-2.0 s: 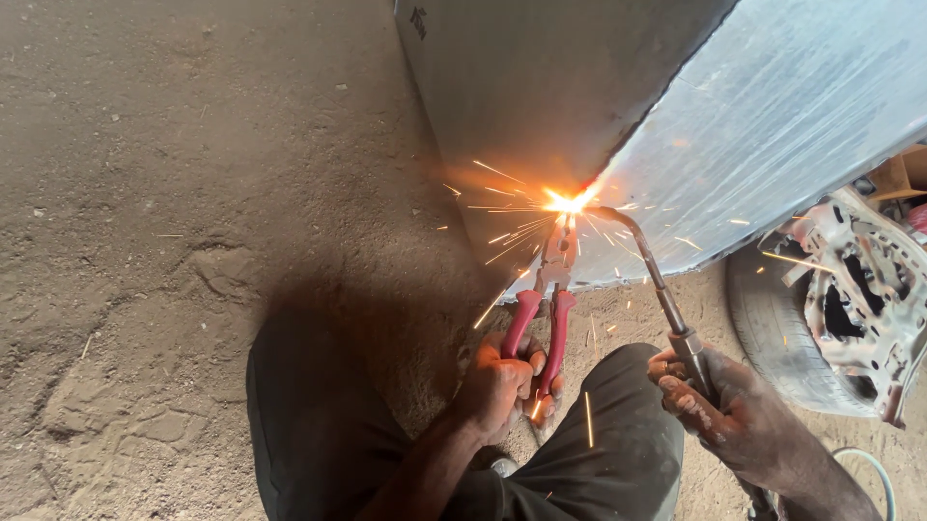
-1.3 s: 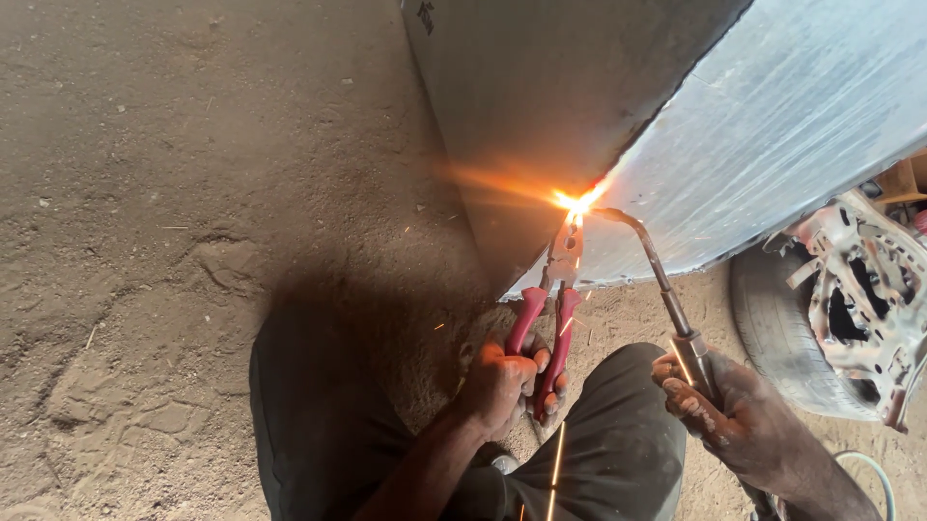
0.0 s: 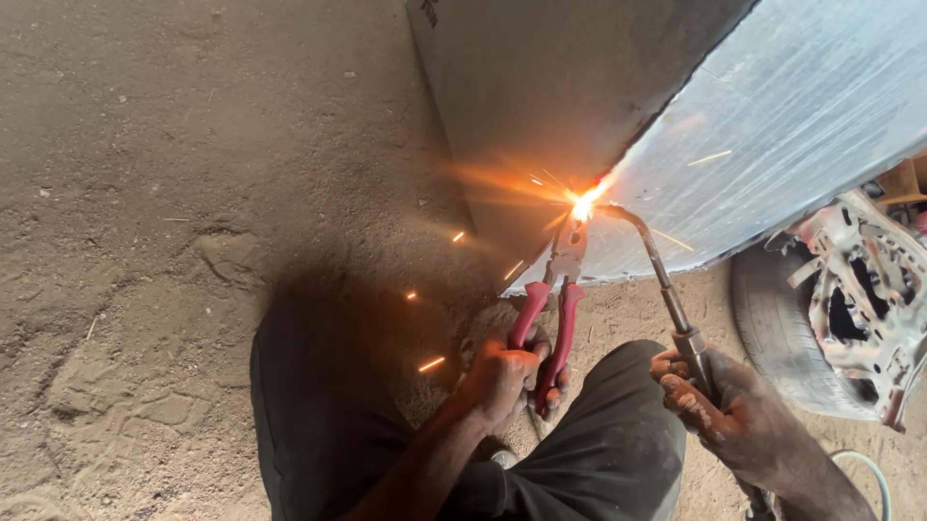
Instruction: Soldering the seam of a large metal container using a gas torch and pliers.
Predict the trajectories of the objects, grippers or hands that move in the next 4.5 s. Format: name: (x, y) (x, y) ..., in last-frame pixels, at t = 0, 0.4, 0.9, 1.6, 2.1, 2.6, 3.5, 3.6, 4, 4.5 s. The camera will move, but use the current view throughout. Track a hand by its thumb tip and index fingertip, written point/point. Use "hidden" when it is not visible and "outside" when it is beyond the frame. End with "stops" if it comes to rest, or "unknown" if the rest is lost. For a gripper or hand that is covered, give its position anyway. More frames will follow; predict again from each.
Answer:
gas torch with bent neck: (676, 310) (675, 310) (703, 314) (738, 339) (679, 311) (668, 314) stops
left hand: (532, 381)/(536, 361) (530, 381)/(537, 355) (531, 376)/(535, 352) (525, 382)/(545, 359) (533, 373)/(544, 360) (532, 372)/(541, 360) (540, 361)/(543, 359) stops
right hand: (666, 380)/(662, 370) (666, 387)/(659, 371) (686, 393)/(677, 375) (719, 417)/(709, 398) (671, 387)/(662, 373) (660, 389)/(650, 374) (654, 387)/(646, 372) stops

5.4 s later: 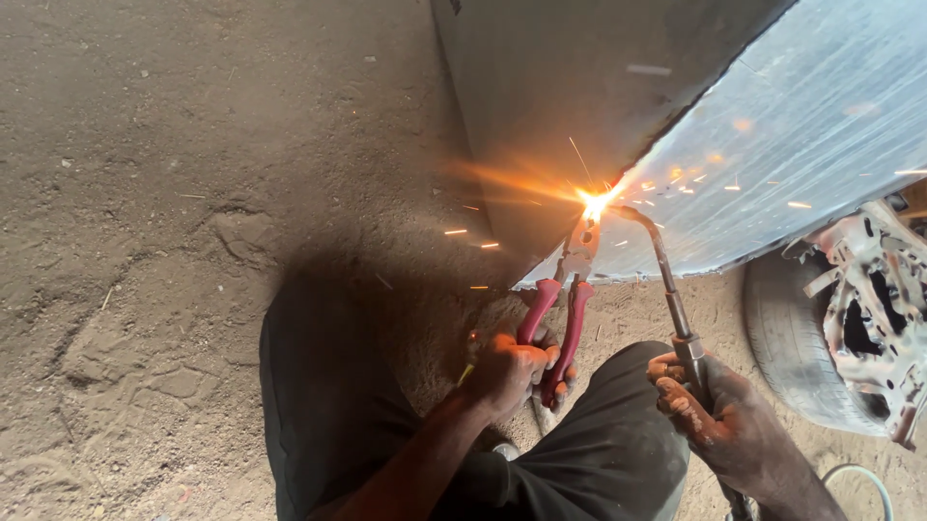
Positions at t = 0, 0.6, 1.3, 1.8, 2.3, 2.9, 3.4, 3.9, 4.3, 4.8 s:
left hand: (548, 358)/(555, 358) (534, 369)/(546, 360) (531, 367)/(542, 362) (532, 366)/(538, 362) (537, 362)/(539, 361) (540, 358)/(540, 360) stops

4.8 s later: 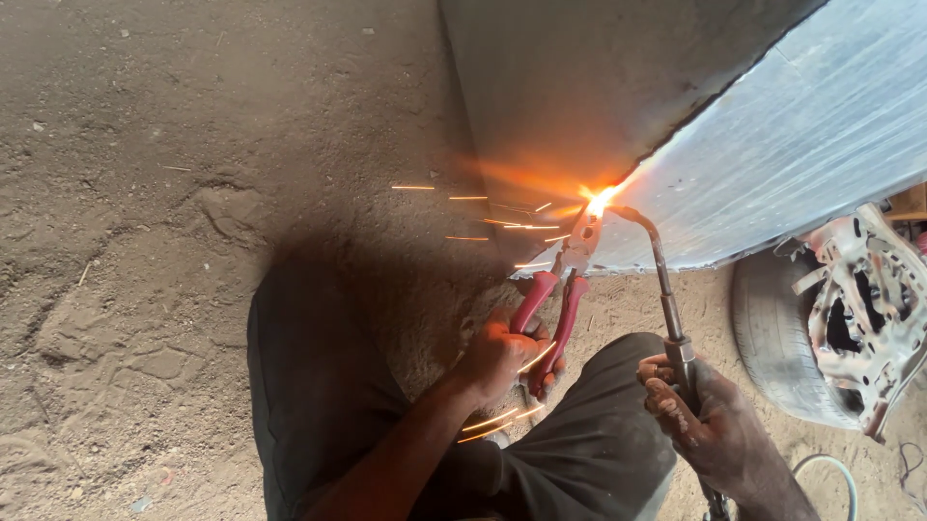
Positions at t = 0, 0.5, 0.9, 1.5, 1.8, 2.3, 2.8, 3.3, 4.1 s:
red-handled pliers: (574, 258) (573, 258) (573, 258) (565, 260) (567, 263) (559, 261) (557, 263) (546, 278) (532, 289)
gas torch with bent neck: (672, 318) (672, 317) (672, 319) (673, 319) (672, 320) (662, 319) (660, 317) (658, 319) (653, 320)
left hand: (544, 346)/(538, 355) (540, 349)/(536, 353) (519, 363)/(536, 357) (515, 371)/(541, 359) (517, 370)/(543, 360) (513, 367)/(534, 361) (509, 369)/(532, 362) (503, 385)/(523, 377) (494, 397)/(510, 391)

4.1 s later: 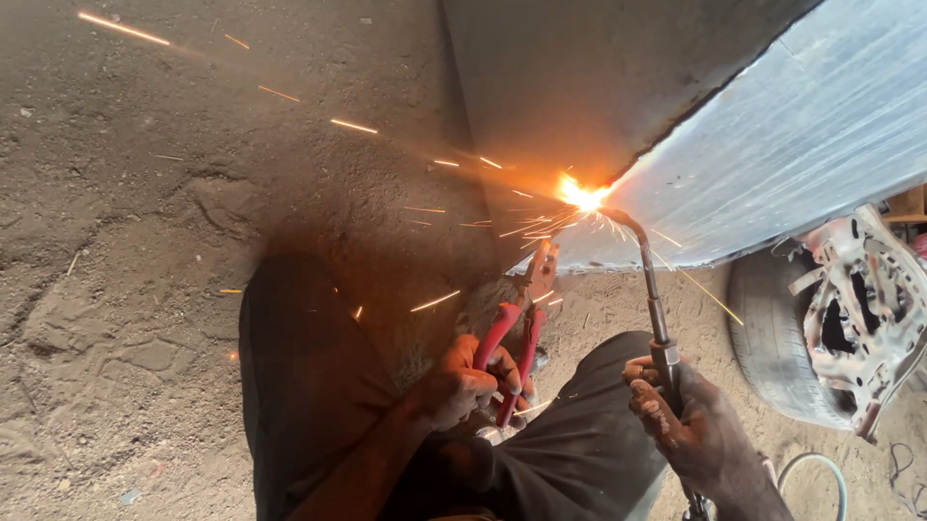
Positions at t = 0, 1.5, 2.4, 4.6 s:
red-handled pliers: (535, 287) (522, 292) (530, 289) (601, 272)
gas torch with bent neck: (658, 321) (659, 318) (658, 315) (724, 307)
left hand: (492, 394)/(509, 388) (490, 396)/(503, 376) (497, 398)/(490, 375) (600, 366)/(624, 319)
right hand: (637, 392)/(630, 378) (637, 387)/(630, 373) (634, 385)/(627, 372) (728, 374)/(728, 356)

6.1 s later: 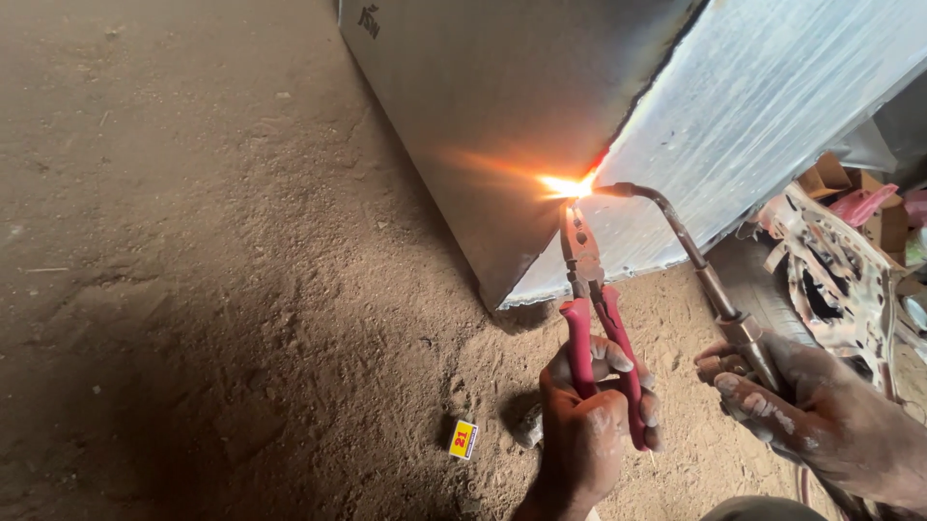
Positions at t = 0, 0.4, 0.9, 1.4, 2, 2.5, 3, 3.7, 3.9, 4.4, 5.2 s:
red-handled pliers: (585, 275) (582, 275) (581, 277) (575, 280) (571, 277) stops
gas torch with bent neck: (718, 294) (714, 294) (703, 296) (688, 295) (687, 294) (683, 297) (685, 301) (686, 305) (689, 303) (686, 301) (689, 296)
left hand: (619, 408)/(621, 365) (617, 404)/(610, 374) (611, 412)/(601, 387) (602, 416)/(593, 395) (598, 415)/(591, 394) (598, 417)/(591, 396) (595, 419)/(589, 399) (592, 418)/(589, 398) (593, 416)/(592, 394) (592, 410)/(606, 388) (591, 411)/(600, 388)
right hand: (724, 385)/(710, 369) (717, 388)/(707, 371) (711, 389)/(699, 372) (697, 385)/(689, 370) (694, 385)/(687, 368) (692, 391)/(683, 372) (690, 390)/(684, 376) (692, 391)/(686, 378) stops

